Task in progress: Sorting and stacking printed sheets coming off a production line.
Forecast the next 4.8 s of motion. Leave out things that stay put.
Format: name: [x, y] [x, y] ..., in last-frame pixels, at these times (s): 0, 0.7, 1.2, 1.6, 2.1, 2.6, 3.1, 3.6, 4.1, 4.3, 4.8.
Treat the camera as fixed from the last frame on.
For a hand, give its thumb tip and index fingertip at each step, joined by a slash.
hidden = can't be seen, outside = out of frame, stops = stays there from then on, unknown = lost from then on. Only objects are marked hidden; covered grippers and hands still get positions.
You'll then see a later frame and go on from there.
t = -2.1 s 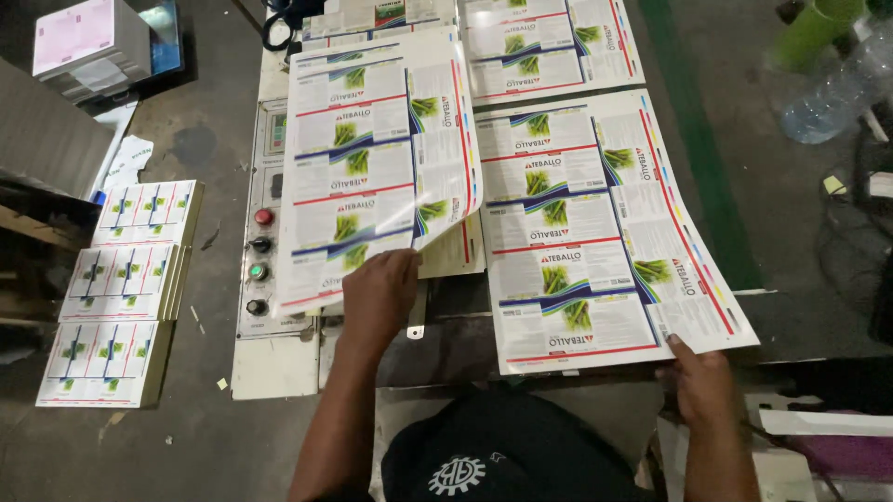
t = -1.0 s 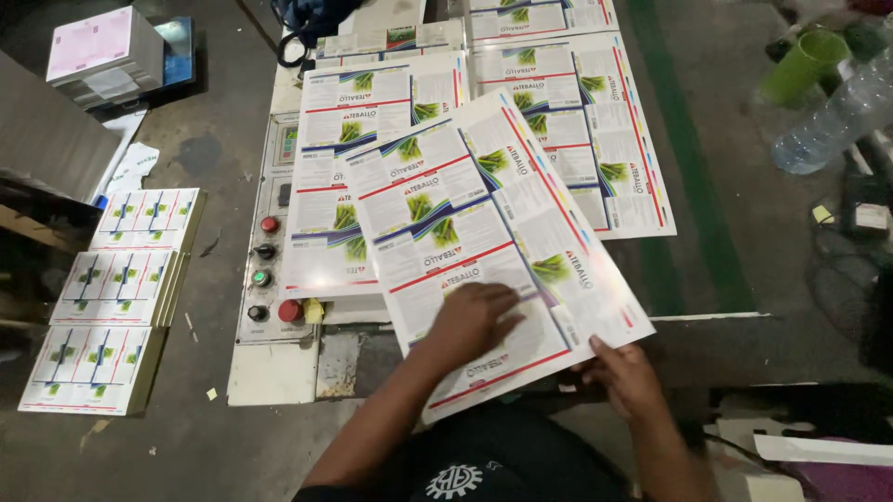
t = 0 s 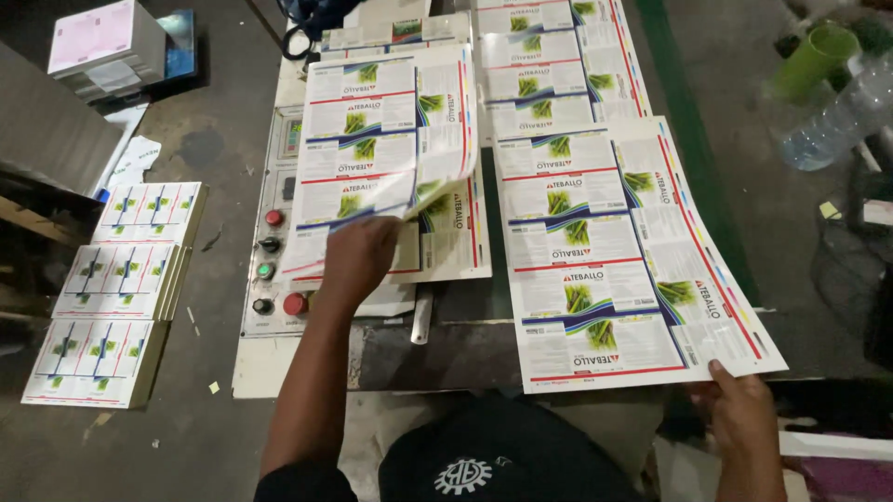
printed label sheet: [628, 258] [588, 194] [542, 43] [542, 43] [542, 43] [542, 43] [542, 43] [542, 43] hidden hidden hidden
printed label sheet: [384, 153] [378, 164] [456, 233] [517, 239] [619, 242] [615, 246] [587, 196] [530, 166] stops
printed label sheet: hidden hidden [358, 139] [358, 139] [385, 159] [386, 153] [381, 183] [435, 247] [439, 241] [470, 245] [605, 261]
left hand: [397, 231]/[397, 228] [433, 275]/[431, 270] [548, 349]/[542, 328] [448, 278]/[450, 267] [428, 273]/[422, 257] [420, 250]/[417, 250] [437, 268]/[433, 269] [530, 325]/[528, 315] [630, 358]/[632, 343] [672, 409]/[657, 391] [776, 453]/[756, 441]
right hand: [714, 364]/[714, 351] [673, 303]/[669, 295] [566, 350]/[549, 343] [634, 332]/[624, 325] [707, 352]/[702, 338] [704, 360]/[701, 346] [663, 307]/[657, 303] [557, 317]/[541, 313] [554, 316]/[555, 317] [596, 301]/[586, 306] [705, 354]/[693, 351]

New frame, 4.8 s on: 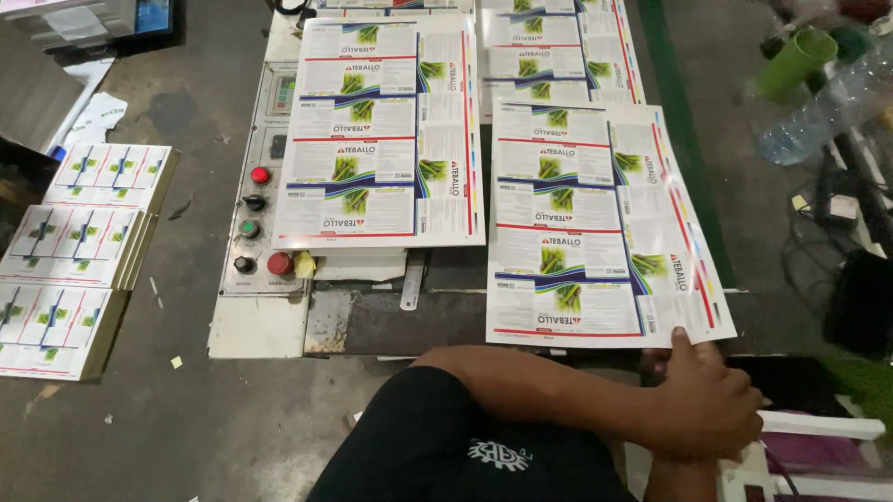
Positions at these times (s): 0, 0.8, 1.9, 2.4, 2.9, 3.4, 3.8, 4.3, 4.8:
printed label sheet: [600, 223] [574, 178] [577, 11] stops
printed label sheet: [382, 132] [382, 132] [382, 132] [382, 132] [424, 101] [513, 64] [621, 75] [604, 53] outside
printed label sheet: hidden hidden hidden hidden hidden hidden [387, 130] [407, 116] [404, 100]
left hand: [742, 416]/[724, 407] [695, 317]/[679, 312] [643, 342]/[641, 319] [417, 254]/[411, 226] [398, 224]/[401, 218] [468, 210]/[474, 194] [474, 245]/[480, 225] [412, 234]/[418, 223] [392, 212]/[396, 214]
right hand: [679, 330]/[667, 329] [637, 259]/[633, 263] [606, 230]/[657, 214] [582, 274]/[602, 249] [531, 298]/[533, 274] [503, 257]/[492, 229] [612, 234]/[609, 225] [608, 156]/[607, 150] [599, 161]/[603, 154]

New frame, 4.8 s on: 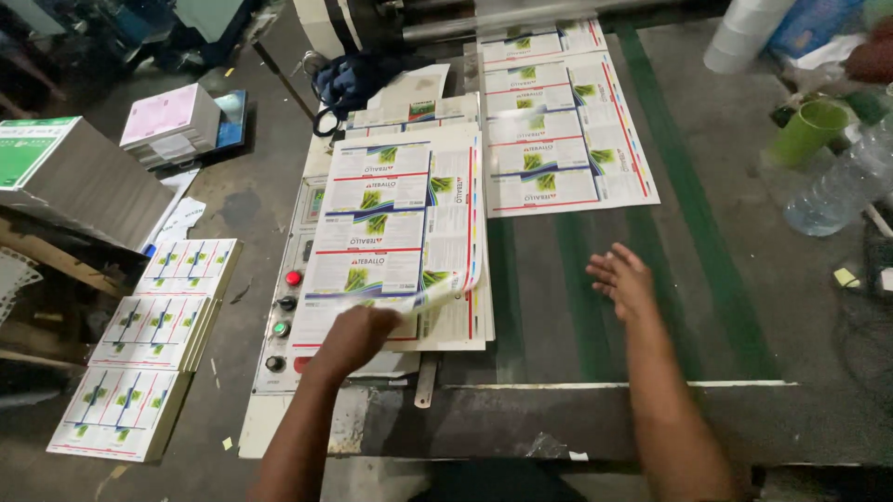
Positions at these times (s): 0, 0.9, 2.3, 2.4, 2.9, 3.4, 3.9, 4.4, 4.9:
printed label sheet: [393, 230] [591, 271] [522, 159] [522, 159] [522, 159] [522, 159] [522, 159] [522, 159] hidden
printed label sheet: hidden [395, 241] [421, 250] [452, 268] [571, 292] [564, 269] [502, 142] stops
printed label sheet: hidden hidden [300, 289] [300, 289] [300, 289] [363, 261] [366, 264] [394, 272] [465, 300]
left hand: [392, 324]/[396, 324] [448, 372]/[435, 327] [495, 368]/[504, 339] [524, 396]/[526, 360] [445, 378]/[437, 330] [415, 357]/[420, 339] [406, 342]/[396, 340] [510, 362]/[507, 346] [473, 369]/[474, 349]
right hand: [611, 256]/[617, 246] [672, 355]/[673, 345] [524, 374]/[516, 352] [530, 375]/[523, 355] [684, 380]/[686, 370] [674, 347]/[678, 336] [664, 324]/[671, 311] [547, 381]/[542, 355] [646, 373]/[647, 363]

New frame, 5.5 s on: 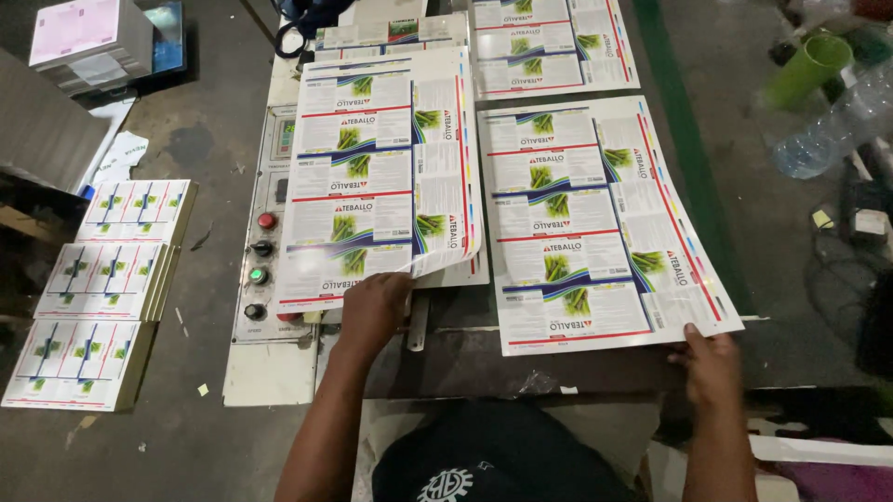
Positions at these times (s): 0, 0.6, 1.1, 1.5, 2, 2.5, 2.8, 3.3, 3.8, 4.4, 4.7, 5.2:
printed label sheet: [603, 223] [520, 59] [520, 59] [520, 59] [520, 59] [520, 59] [520, 59] [520, 59] [520, 59] hidden hidden hidden
printed label sheet: [384, 184] [361, 187] [408, 235] [468, 262] [603, 236] [587, 216] [576, 187] [529, 62] stops
printed label sheet: hidden hidden [302, 263] [302, 263] [374, 189] [374, 192] [372, 191] [419, 211] [508, 230] [614, 247] [607, 246] [580, 179]
printed label sheet: hidden hidden hidden hidden hidden hidden hidden [310, 259] [310, 259] [384, 190] [374, 192] [372, 202]
left hand: [405, 297]/[406, 287] [371, 262]/[370, 261] [514, 328]/[514, 310] [476, 327]/[475, 312] [409, 302]/[410, 288] [399, 281]/[393, 282] [392, 282]/[387, 281] [472, 309]/[474, 296] [487, 328]/[485, 309] [410, 292]/[413, 279] [397, 273]/[393, 271] [403, 281]/[400, 279]
right hand: [690, 328]/[693, 316] [655, 279]/[659, 268] [536, 335]/[528, 312] [609, 311]/[604, 304] [699, 332]/[700, 323] [657, 303]/[657, 295] [650, 271]/[649, 264] [574, 313]/[570, 293] [610, 304]/[609, 295] [694, 345]/[696, 332] [681, 348]/[682, 337] [643, 271]/[640, 264]

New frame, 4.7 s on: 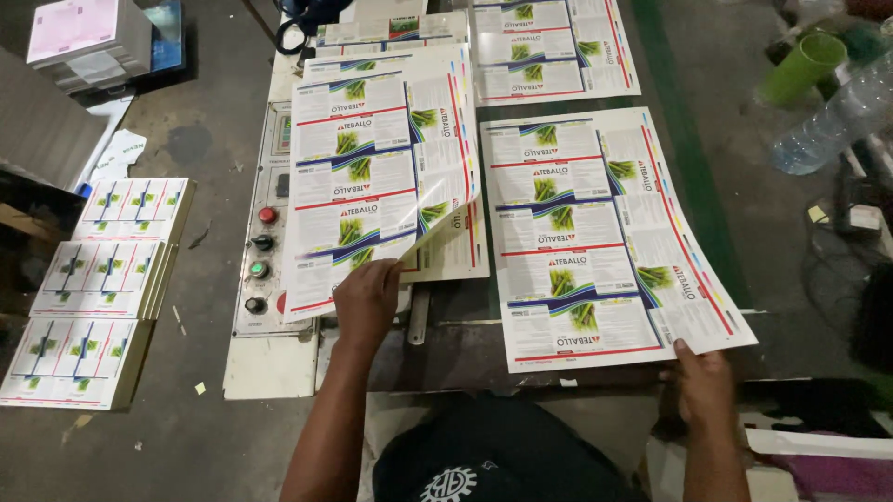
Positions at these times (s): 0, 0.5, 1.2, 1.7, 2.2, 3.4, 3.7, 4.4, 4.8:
printed label sheet: [607, 240] [580, 174] [541, 47] [541, 47] [541, 47] [541, 47] [541, 47] hidden hidden
printed label sheet: [380, 181] [376, 192] [454, 237] [560, 228] [591, 227] [573, 118] [571, 94] outside outside
printed label sheet: hidden hidden [318, 179] [318, 179] [318, 179] [318, 179] [318, 179] [349, 151] [417, 238]
left hand: [399, 265]/[395, 263] [406, 274]/[403, 271] [525, 346]/[527, 324] [454, 305]/[425, 257] [428, 280]/[407, 249] [432, 282]/[420, 269] [431, 279]/[420, 267] [426, 254]/[426, 240] [502, 310]/[501, 287]
right hand: [678, 342]/[680, 331] [641, 266]/[638, 259] [557, 316]/[554, 301] [659, 316]/[660, 305] [671, 319]/[672, 308] [638, 209]/[636, 200] [631, 181]/[630, 172] [548, 252]/[541, 238] [562, 286]/[555, 283]

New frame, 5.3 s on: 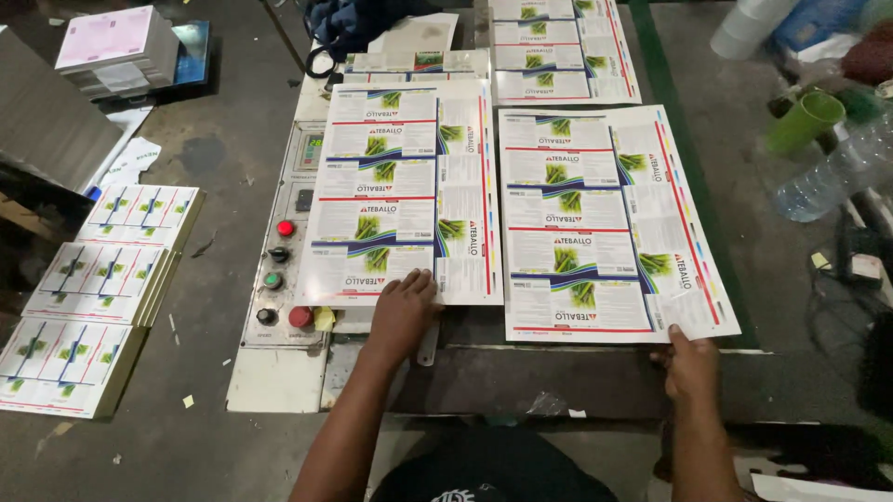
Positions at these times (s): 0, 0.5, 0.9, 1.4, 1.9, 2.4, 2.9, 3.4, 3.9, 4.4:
printed label sheet: [611, 223] [594, 174] [567, 51] [567, 51] [567, 51] [567, 51] [567, 51] [567, 51] [567, 51] hidden
printed label sheet: [402, 192] [399, 190] [399, 194] [466, 243] [595, 232] [603, 234] [594, 177] [575, 122] stops
printed label sheet: hidden hidden hidden [400, 191] [400, 191] [400, 191] [399, 193] [395, 184] [446, 246] [503, 252]
left hand: [438, 307]/[431, 285] [424, 296]/[426, 296] [424, 290]/[425, 291] [526, 351]/[533, 332] [448, 307]/[432, 276] [425, 301]/[427, 293] [421, 296]/[422, 295] [402, 254]/[396, 257] [517, 358]/[521, 340] [469, 319]/[460, 306]
right hand: [673, 327]/[672, 320] [641, 251]/[641, 240] [628, 240]/[632, 232] [547, 331]/[538, 339] [659, 337]/[655, 331] [658, 325]/[652, 318] [638, 245]/[633, 245] [614, 318]/[608, 303] [539, 335]/[525, 338] [612, 328]/[606, 325]

